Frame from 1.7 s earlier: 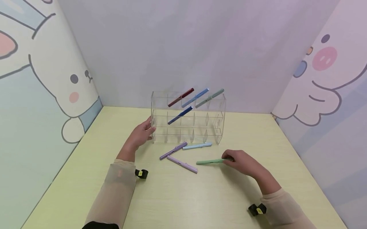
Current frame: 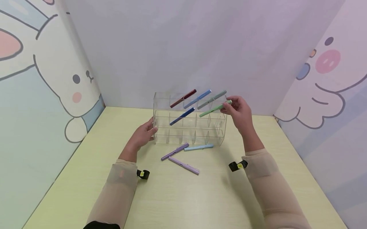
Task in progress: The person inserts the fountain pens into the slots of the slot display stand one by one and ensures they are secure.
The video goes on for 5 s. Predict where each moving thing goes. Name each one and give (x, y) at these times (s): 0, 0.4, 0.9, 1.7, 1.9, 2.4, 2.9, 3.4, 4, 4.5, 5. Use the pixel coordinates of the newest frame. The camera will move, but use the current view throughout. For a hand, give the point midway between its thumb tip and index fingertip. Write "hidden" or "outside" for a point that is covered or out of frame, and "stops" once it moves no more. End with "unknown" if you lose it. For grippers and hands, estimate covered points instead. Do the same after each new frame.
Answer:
light green fountain pen: (216, 109) (210, 110) (200, 116) (196, 117) stops
pale lilac fountain pen: (184, 165) (184, 165) (184, 165) (184, 165) (184, 165) (184, 165) (184, 165) (184, 165) (184, 165) (183, 165) (189, 156)
right hand: (226, 101) (220, 101) (211, 108) (207, 110) (207, 110) (219, 107) (213, 132) (196, 159) (191, 171) (193, 171) (197, 158)

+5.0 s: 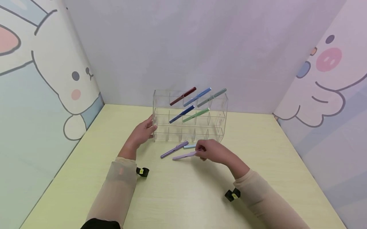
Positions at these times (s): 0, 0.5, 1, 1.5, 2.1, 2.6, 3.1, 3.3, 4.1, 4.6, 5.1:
pale lilac fountain pen: (189, 155) (206, 135) (220, 118) (227, 105) (219, 111) (212, 115) stops
right hand: (196, 156) (213, 132) (230, 111) (238, 97) (230, 102) (223, 106) (221, 108) (223, 107) (224, 124) (213, 140) (209, 143)

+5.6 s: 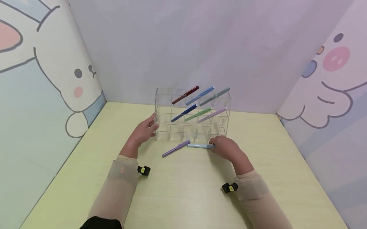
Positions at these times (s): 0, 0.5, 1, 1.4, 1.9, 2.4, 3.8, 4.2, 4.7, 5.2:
pale sky blue fountain pen: (202, 146) (203, 149) (205, 146) (210, 136) (204, 124) (193, 127) (184, 132) stops
right hand: (212, 149) (216, 153) (214, 144) (217, 132) (213, 118) (199, 121) (191, 128) (204, 119) (185, 146) (184, 150)

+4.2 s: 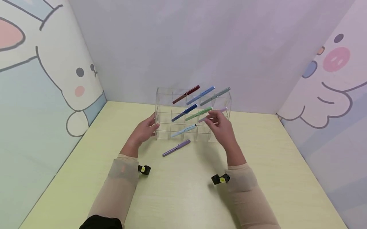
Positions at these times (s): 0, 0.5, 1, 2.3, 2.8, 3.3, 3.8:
purple fountain pen: (177, 148) (177, 148) (176, 148) (186, 145) (204, 131) (208, 126) (201, 130)
right hand: (205, 119) (186, 145) (184, 149) (191, 138) (214, 124) (218, 122) (211, 126)

